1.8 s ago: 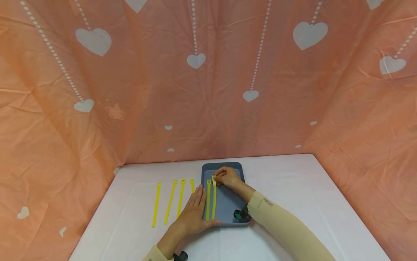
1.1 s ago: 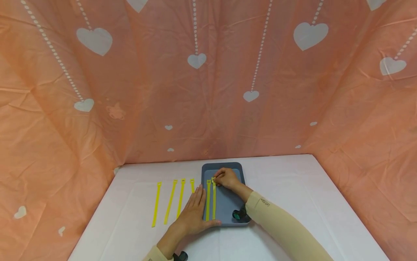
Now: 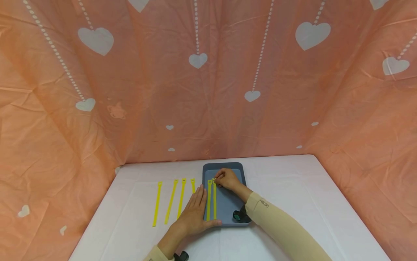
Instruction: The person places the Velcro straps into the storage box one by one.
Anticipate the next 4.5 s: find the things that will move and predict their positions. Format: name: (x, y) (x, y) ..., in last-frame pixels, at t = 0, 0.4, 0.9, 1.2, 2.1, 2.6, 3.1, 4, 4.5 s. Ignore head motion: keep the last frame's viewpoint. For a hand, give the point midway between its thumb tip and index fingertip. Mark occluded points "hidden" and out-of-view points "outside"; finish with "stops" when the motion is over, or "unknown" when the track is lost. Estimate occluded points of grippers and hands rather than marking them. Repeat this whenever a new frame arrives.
right hand: (213, 180) (213, 180) (213, 179) (213, 179) (220, 177) (228, 179) (234, 188) (235, 199) (235, 201)

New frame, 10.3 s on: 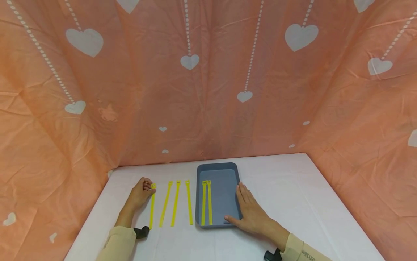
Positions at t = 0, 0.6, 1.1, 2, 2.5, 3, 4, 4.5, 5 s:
yellow Velcro strap: (152, 206) (153, 206) (153, 205) (156, 202) (159, 199) (166, 197) (182, 189) (190, 187) (202, 186)
left hand: (150, 188) (149, 186) (148, 183) (151, 177) (154, 174) (160, 172) (177, 165) (187, 162) (198, 162)

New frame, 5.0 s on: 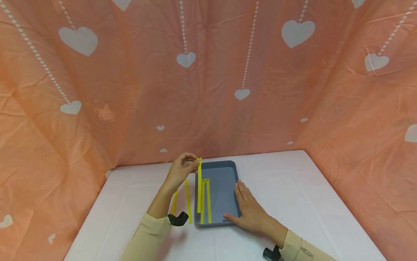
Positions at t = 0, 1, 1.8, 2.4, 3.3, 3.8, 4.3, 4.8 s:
yellow Velcro strap: (199, 185) (214, 191) (216, 197) (215, 198) stops
left hand: (196, 161) (210, 168) (212, 173) (210, 177) stops

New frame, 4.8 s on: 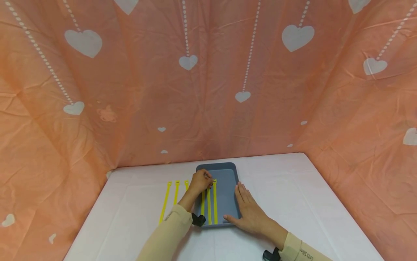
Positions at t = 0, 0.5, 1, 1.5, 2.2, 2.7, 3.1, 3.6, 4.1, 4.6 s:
left hand: (209, 179) (208, 178) (194, 175) (179, 175) (168, 177) (165, 182) stops

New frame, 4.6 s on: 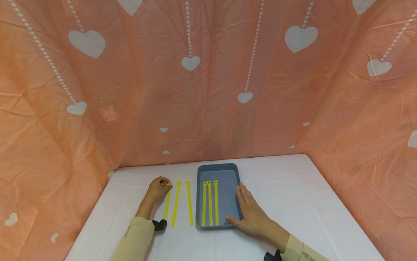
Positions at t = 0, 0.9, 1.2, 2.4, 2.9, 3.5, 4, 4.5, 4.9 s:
yellow Velcro strap: (167, 204) (164, 202) (163, 201) (174, 191) (188, 184) (199, 181) (205, 183) (213, 186) (221, 187)
left hand: (168, 185) (164, 183) (162, 183) (171, 172) (175, 168) (189, 166) (200, 165) (210, 166) (216, 168)

